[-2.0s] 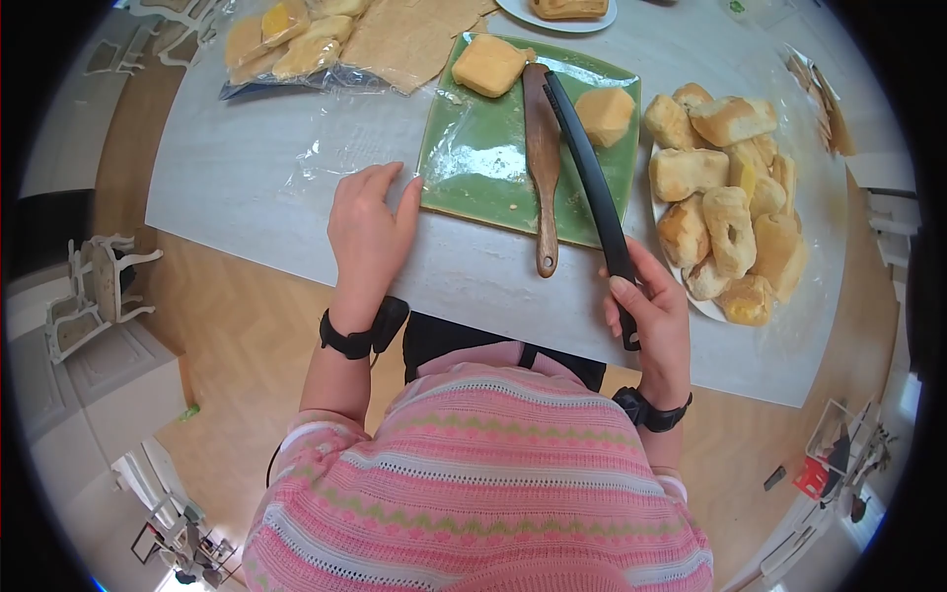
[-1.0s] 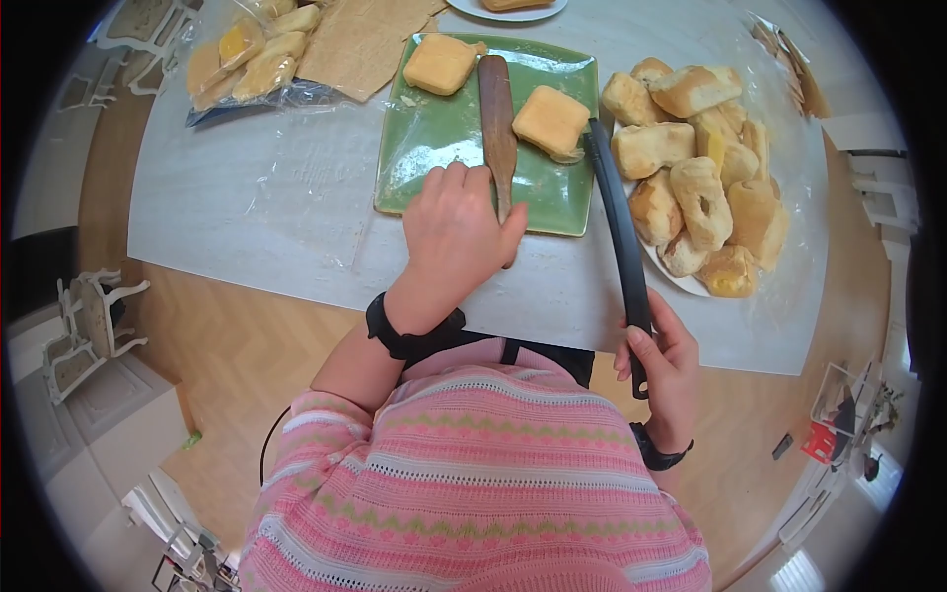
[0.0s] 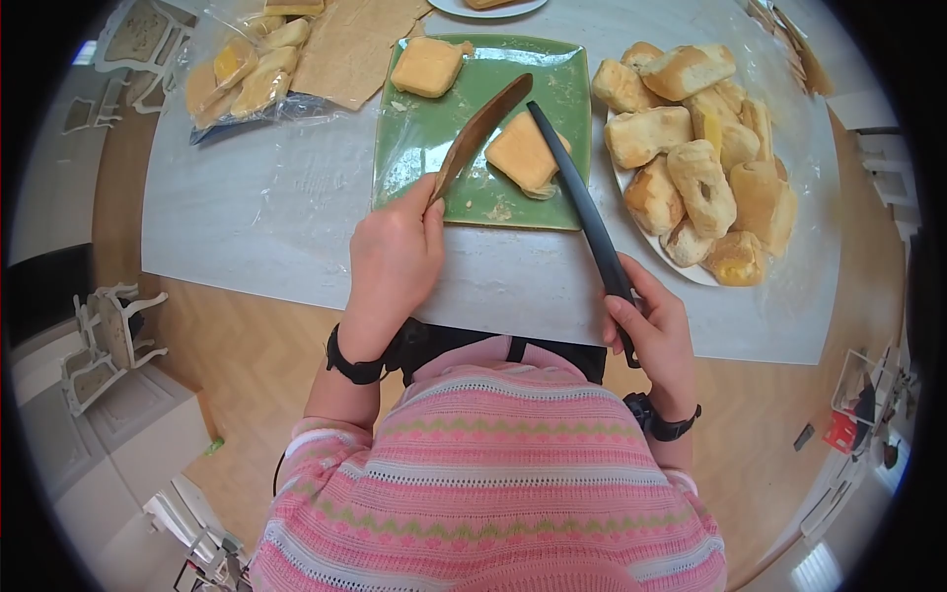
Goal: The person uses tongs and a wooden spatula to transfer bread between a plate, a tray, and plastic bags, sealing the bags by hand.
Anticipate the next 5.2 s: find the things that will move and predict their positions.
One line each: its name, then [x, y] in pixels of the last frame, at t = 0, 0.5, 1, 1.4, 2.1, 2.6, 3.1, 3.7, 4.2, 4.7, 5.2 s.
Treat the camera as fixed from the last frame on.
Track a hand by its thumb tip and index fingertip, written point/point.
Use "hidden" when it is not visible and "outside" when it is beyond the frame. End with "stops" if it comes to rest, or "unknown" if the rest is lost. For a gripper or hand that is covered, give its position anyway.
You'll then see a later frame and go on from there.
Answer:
black tongs: [590, 225] [594, 229] [592, 235] [583, 240] [595, 229] [588, 192] [594, 201] [589, 192] [563, 181] [551, 176] [549, 174]
wooden spatula: [462, 152] [442, 160] [435, 200] [460, 191] [468, 182] [489, 163] [491, 153] [484, 152] [486, 160] stops
square yellow bread: [527, 152] [519, 157] [511, 160] [516, 169] [525, 158] [542, 113] [555, 141] [539, 129] [512, 116] [497, 117] [494, 113]
clear plastic zip bag: [311, 185] [311, 185] [311, 185] [311, 185] [311, 185] [311, 185] [311, 185] [311, 185] [311, 185] [298, 185] [291, 177]
left hand: [436, 205]/[437, 183] [415, 225]/[416, 197] [410, 270]/[405, 230] [444, 262]/[436, 220] [447, 246]/[442, 206] [475, 216]/[471, 175] [477, 207]/[472, 168] [485, 210]/[460, 161] [382, 204]/[354, 174] [342, 202]/[319, 179] [306, 194]/[304, 190]
right hand: [609, 300]/[610, 257] [616, 309]/[615, 264] [612, 314]/[611, 267] [604, 316]/[601, 272] [617, 300]/[612, 260] [607, 274]/[618, 231] [615, 276]/[621, 244] [611, 263]/[602, 230] [590, 247]/[579, 218] [580, 245]/[569, 214] [581, 246]/[571, 211]

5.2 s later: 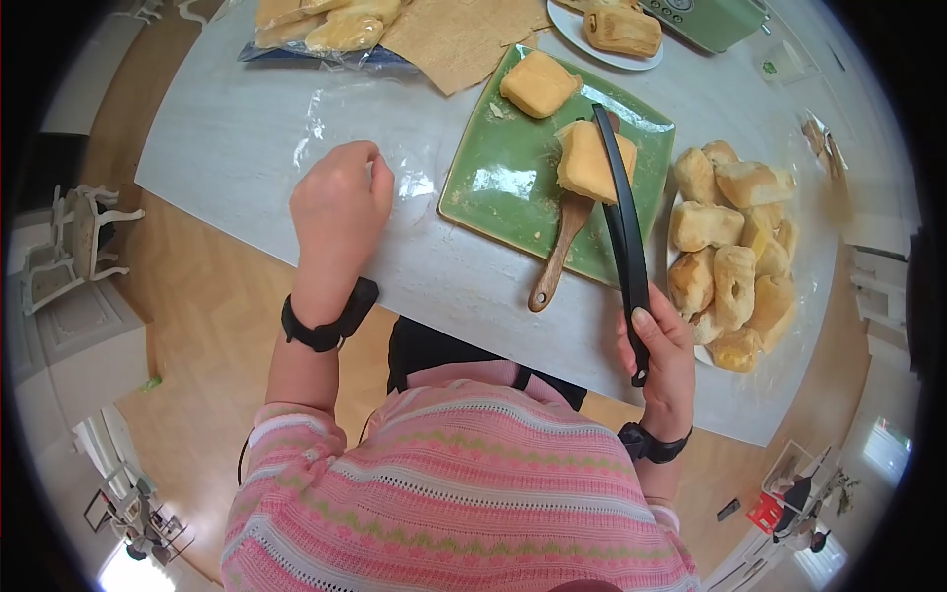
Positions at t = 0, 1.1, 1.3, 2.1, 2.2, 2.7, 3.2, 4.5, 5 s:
black tongs: [626, 237] [607, 255] [588, 250] [611, 275] [608, 268] [606, 272] [597, 268] [662, 239] [678, 247]
wooden spatula: [576, 210] [576, 210] [576, 210] [576, 210] [576, 210] [576, 210] [576, 210] [588, 201] [597, 214]
square yellow bread: [596, 161] [569, 189] [550, 190] [523, 175] [528, 158] [520, 154] [509, 140] [564, 168] [564, 168]
clear plastic zip bag: [373, 141] [496, 122] [514, 148] [522, 146] [518, 142] [512, 140] [496, 134] [598, 206] [598, 206]
left hand: [379, 166]/[377, 159] [515, 176]/[514, 169] [531, 204]/[539, 194] [508, 204]/[507, 197] [510, 209]/[509, 201] [493, 201]/[495, 193] [478, 185]/[481, 176] [563, 307]/[591, 263] [523, 272]/[568, 231]
right hand: [636, 311]/[630, 275] [633, 334]/[627, 294] [625, 329]/[622, 288] [663, 359]/[667, 313] [658, 351]/[662, 305] [673, 357]/[677, 309] [666, 347]/[667, 298] [670, 316]/[669, 280] [676, 323]/[675, 286]

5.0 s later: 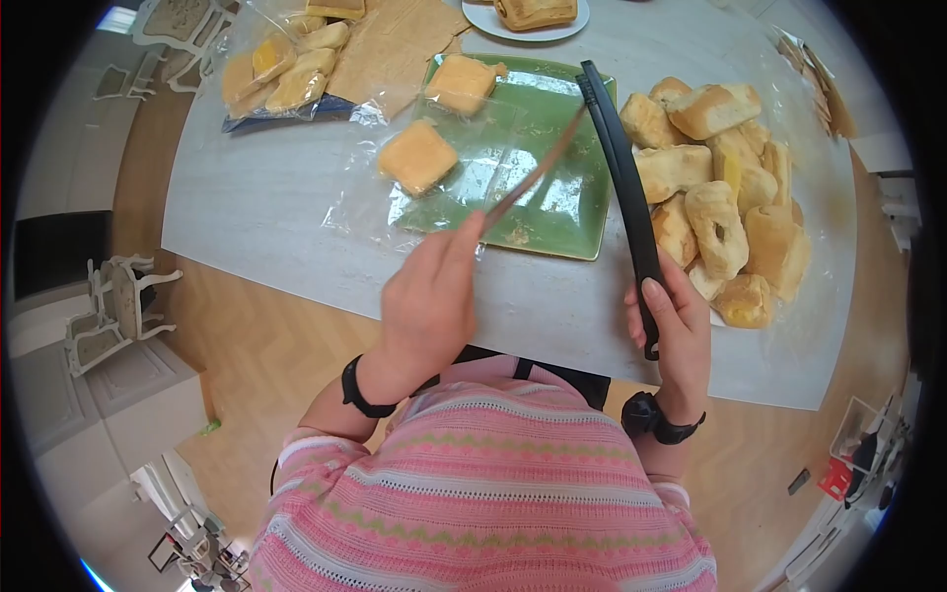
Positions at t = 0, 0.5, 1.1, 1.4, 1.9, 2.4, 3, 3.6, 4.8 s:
black tongs: [632, 200] [579, 192] [576, 191] [578, 197] [615, 191] [621, 210] [602, 241] [540, 322] [470, 251]
wooden spatula: [521, 188] [382, 127] [423, 129] [452, 137] [472, 136] [575, 173] stops
square yellow bread: [417, 157] [417, 157] [417, 157] [417, 157] [417, 157] [417, 157] [417, 157] [434, 199] [416, 159]
square yellow bread: [462, 84] [462, 84] [487, 86] [523, 101] [577, 91] [582, 108] [554, 132] [478, 237] [413, 179]
clear plastic zip bag: [422, 178] [422, 178] [422, 178] [422, 178] [422, 178] [422, 178] [441, 180] [450, 181] [428, 189]
left hand: [454, 260]/[476, 212] [344, 176]/[359, 134] [387, 197]/[396, 148] [405, 204]/[418, 153] [435, 193]/[447, 151] [558, 256]/[566, 212] [450, 242]/[433, 203] [416, 210]/[415, 201] [445, 255]/[446, 242]
right hand: [646, 282]/[643, 243] [600, 249]/[593, 219] [596, 248]/[585, 222] [596, 252]/[588, 224] [630, 265]/[622, 230] [639, 293]/[635, 252] [626, 325]/[620, 281] [587, 384]/[573, 347] [498, 300]/[492, 267]

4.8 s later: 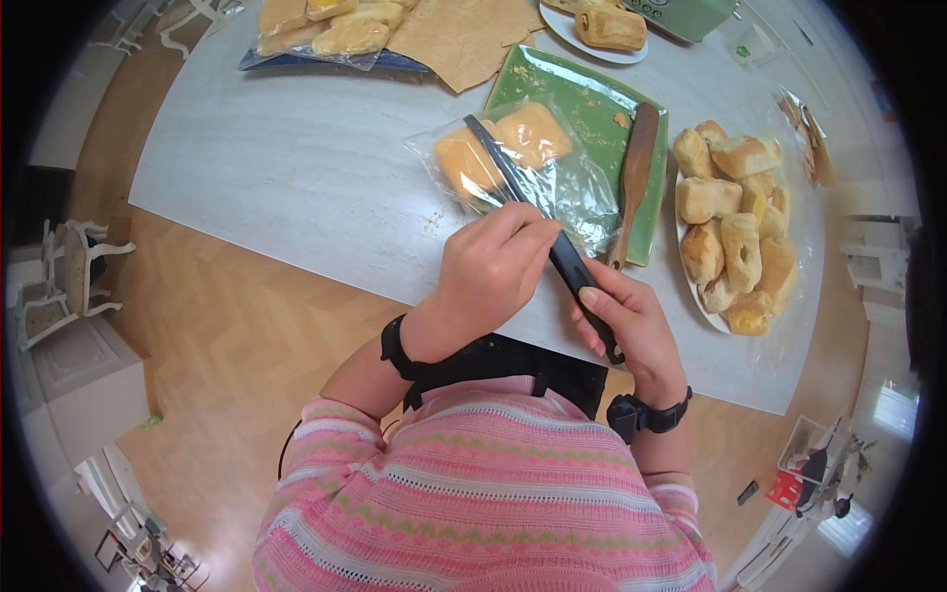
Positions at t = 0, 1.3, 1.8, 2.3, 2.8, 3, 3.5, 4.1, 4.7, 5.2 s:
black tongs: [553, 241] [584, 290] [594, 267] [641, 269] [688, 273] [689, 242] [648, 175] [641, 172] stops
square yellow bread: [533, 136] [551, 130] [556, 130] [556, 130] [556, 130] [556, 130] [566, 170] [546, 203] [564, 272] [573, 292]
square yellow bread: [472, 160] [495, 160] [494, 146] [494, 146] [494, 146] [494, 146] [494, 172] [444, 187] [477, 243] [495, 255]
clear plastic zip bag: [518, 170] [523, 162] [531, 173] [531, 173] [547, 175] [545, 179] [558, 169] [517, 148] [546, 214] [554, 220]
left hand: [544, 240]/[556, 226] [538, 220]/[549, 208] [525, 247]/[537, 220] [482, 236]/[523, 186] [507, 230]/[531, 211] [496, 228]/[505, 221] [511, 174]/[499, 177] [402, 108]/[385, 122] [404, 156]/[419, 170] [401, 165]/[438, 156]
right hand: [585, 292]/[569, 261] [635, 362]/[635, 324] [630, 341]/[632, 304] [672, 357]/[673, 317] [694, 357]/[699, 318] [688, 325]/[701, 281] [660, 239]/[681, 205] [660, 248]/[709, 200] [692, 268]/[672, 263] [711, 279]/[678, 285]

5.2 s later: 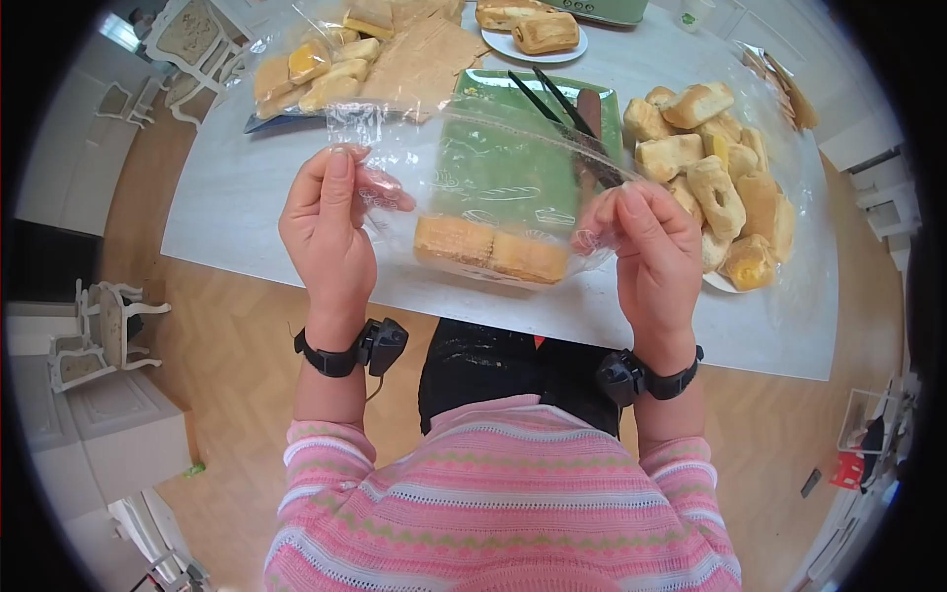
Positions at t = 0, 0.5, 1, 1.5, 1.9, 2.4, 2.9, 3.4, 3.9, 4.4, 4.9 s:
square yellow bread: [528, 259] [542, 276] [532, 283] [528, 283] [524, 291] [503, 311] [515, 308] [381, 75] [380, 43] stops
square yellow bread: [454, 241] [472, 260] [468, 274] [466, 272] [461, 279] [436, 298] [451, 292] [327, 104] [365, 67] stops
clear plastic zip bag: [481, 189] [493, 215] [490, 254] [486, 250] [488, 274] [454, 292] [465, 281] [333, 57] stops
left hand: [333, 161]/[362, 153] [366, 186]/[378, 178] [367, 223]/[375, 216] [393, 218]/[377, 212] [397, 250]/[371, 248] [379, 271]/[354, 273] [395, 256]/[406, 249] [240, 74]/[254, 67] [293, 78]/[295, 77] [299, 108]/[261, 110] [321, 133]/[291, 123]
right hand: [629, 191]/[599, 209] [622, 205]/[597, 221] [596, 254]/[579, 237] [604, 276]/[586, 271] [559, 285]/[553, 251] [526, 295]/[533, 292] [532, 279]/[534, 273] [584, 263]/[585, 240] [601, 282]/[600, 267] [651, 309]/[650, 311] [791, 306]/[797, 299]

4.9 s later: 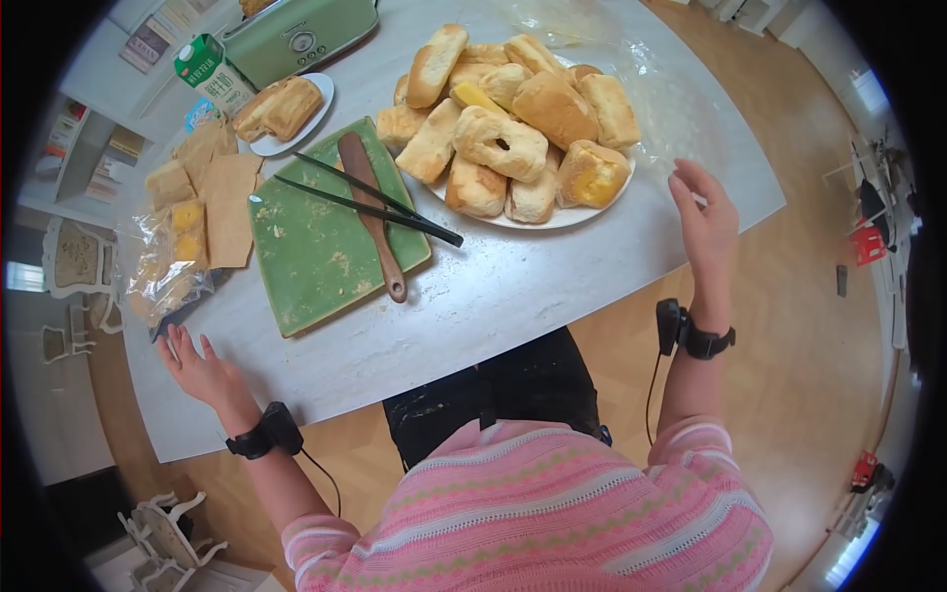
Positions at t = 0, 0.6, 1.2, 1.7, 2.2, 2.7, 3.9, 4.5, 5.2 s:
clear plastic zip bag: [681, 126] [682, 122] [629, 145] [368, 314] [357, 339] [366, 380] [311, 328] [286, 329] [296, 346]
left hand: [180, 336]/[162, 337] [214, 338]/[196, 329] [331, 361]/[311, 292] [354, 372]/[371, 334] [359, 391]/[369, 359] [345, 409]/[348, 385] [347, 371]/[302, 345] [348, 373]/[311, 335] [331, 351]/[315, 369]
right hand: [671, 181]/[675, 166] [673, 162]/[674, 150] [618, 267]/[612, 256] [455, 390]/[441, 382] [446, 354]/[435, 312] [433, 431]/[429, 422] [366, 367]/[359, 359] [360, 372]/[349, 364] [355, 384]/[342, 378]

